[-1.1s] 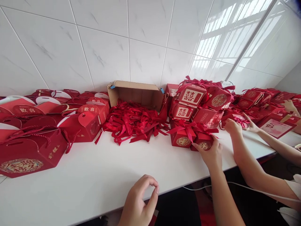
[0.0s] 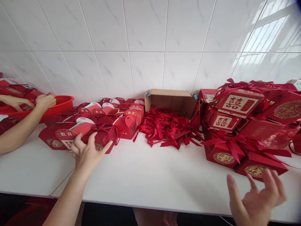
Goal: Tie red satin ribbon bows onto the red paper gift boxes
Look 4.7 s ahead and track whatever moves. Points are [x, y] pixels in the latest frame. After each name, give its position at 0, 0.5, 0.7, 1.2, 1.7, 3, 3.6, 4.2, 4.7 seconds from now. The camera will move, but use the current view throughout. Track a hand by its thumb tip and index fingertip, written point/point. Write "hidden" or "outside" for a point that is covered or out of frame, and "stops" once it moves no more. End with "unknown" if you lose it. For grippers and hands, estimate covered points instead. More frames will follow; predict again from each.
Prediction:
red gift box with cord handles: [104, 138] [152, 172] [157, 176] [160, 173] [160, 174] [161, 171] [163, 169] [163, 171] [165, 168]
red satin ribbon: hidden hidden hidden hidden hidden hidden [203, 181] [200, 180] [189, 170]
left hand: [109, 140]/[95, 133] [151, 196]/[138, 154] [151, 208]/[144, 156] [154, 183]/[148, 157] [152, 183]/[149, 169] [155, 166]/[153, 150] [158, 155]/[166, 152] [163, 155]/[163, 159] [156, 137]/[157, 139]

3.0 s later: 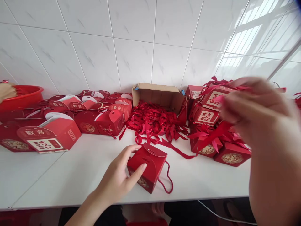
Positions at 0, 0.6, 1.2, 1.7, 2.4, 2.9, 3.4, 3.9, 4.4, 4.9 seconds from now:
red satin ribbon: hidden [187, 173] [184, 172] [174, 164] [173, 156] [152, 161] [152, 164] [149, 165] [141, 154] [149, 152]
left hand: [141, 163]/[140, 147] [144, 152]/[152, 148] [149, 151]/[149, 155] [142, 133]/[142, 135] [130, 160]/[127, 151] [130, 160]/[124, 151] [129, 160]/[124, 150] [132, 162]/[129, 147] [86, 166]/[85, 168] [135, 141]/[137, 155]

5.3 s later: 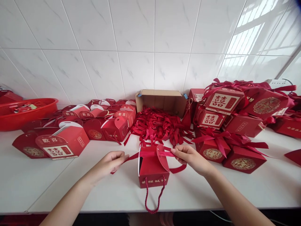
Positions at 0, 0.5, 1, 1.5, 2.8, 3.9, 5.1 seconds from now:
red satin ribbon: [159, 153] [158, 156] [158, 154] [154, 155] [153, 151] [145, 147] [158, 114]
left hand: [129, 154]/[119, 165] [136, 165]/[128, 171] [126, 169]/[127, 165] [129, 175]/[133, 163] [96, 153]/[101, 156] [134, 103]/[140, 98] [155, 116]/[149, 114]
right hand: [171, 151]/[181, 161] [169, 157]/[177, 167] [180, 153]/[180, 151] [173, 157]/[169, 167] [193, 144]/[189, 150] [171, 116]/[170, 126] [168, 107]/[165, 108]

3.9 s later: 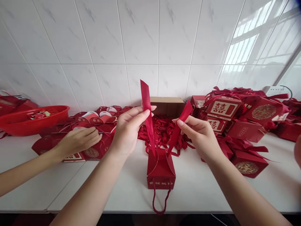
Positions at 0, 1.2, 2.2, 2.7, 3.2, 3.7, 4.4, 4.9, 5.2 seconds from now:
red satin ribbon: [158, 148] [168, 120] [160, 137] [163, 152] [162, 159] [162, 159] [163, 155] [164, 160] [165, 156]
left hand: [149, 111]/[153, 107] [165, 122]/[160, 120] [154, 119]/[160, 120] [126, 146]/[127, 137] [143, 158]/[142, 154] [157, 164]/[152, 155] [158, 161]/[150, 161] [157, 161]/[152, 163] [156, 162]/[153, 149]
right hand: [179, 121]/[178, 130] [176, 114]/[173, 115] [172, 132]/[160, 131] [208, 152]/[209, 158] [195, 158]/[195, 152] [169, 161]/[176, 161] [176, 157]/[184, 165] [181, 161]/[185, 168] [186, 154]/[184, 160]

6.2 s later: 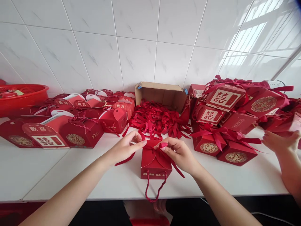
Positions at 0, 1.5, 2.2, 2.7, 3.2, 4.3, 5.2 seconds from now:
red gift box with cord handles: [156, 161] [156, 161] [156, 161] [152, 165] [152, 166] [154, 170] [154, 169]
red satin ribbon: [157, 146] [159, 139] [155, 145] [154, 143] [156, 146] [162, 164] [162, 161]
left hand: [146, 141]/[143, 143] [154, 143]/[151, 145] [148, 147]/[149, 149] [151, 145]/[150, 146] [152, 148]/[153, 148] [147, 145]/[150, 149] [150, 155]/[154, 157]
right hand: [160, 146]/[158, 150] [157, 142]/[163, 142] [156, 149]/[154, 146] [154, 146]/[154, 155] [157, 143]/[155, 153] [166, 154]/[152, 158] [163, 155]/[152, 162]

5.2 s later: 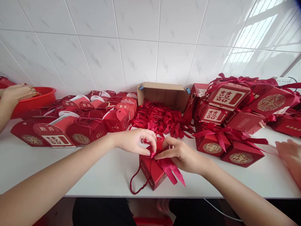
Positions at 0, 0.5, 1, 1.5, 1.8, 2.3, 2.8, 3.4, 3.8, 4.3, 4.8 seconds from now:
left hand: [152, 154]/[156, 156] [146, 149]/[149, 155] [157, 147]/[151, 149] [162, 146]/[149, 150] [163, 148]/[152, 153] [163, 150]/[159, 152] [163, 148]/[152, 151] [163, 151]/[148, 153] [163, 152]/[155, 155] [163, 153]/[157, 156] [164, 151]/[154, 155]
right hand: [165, 155]/[154, 161] [165, 156]/[153, 161] [167, 150]/[159, 148] [166, 148]/[167, 143] [167, 146]/[172, 142] [170, 144]/[169, 139] [166, 144]/[170, 149] [170, 138]/[170, 144] [176, 145]/[173, 139] [168, 149]/[166, 140] [167, 149]/[163, 151]

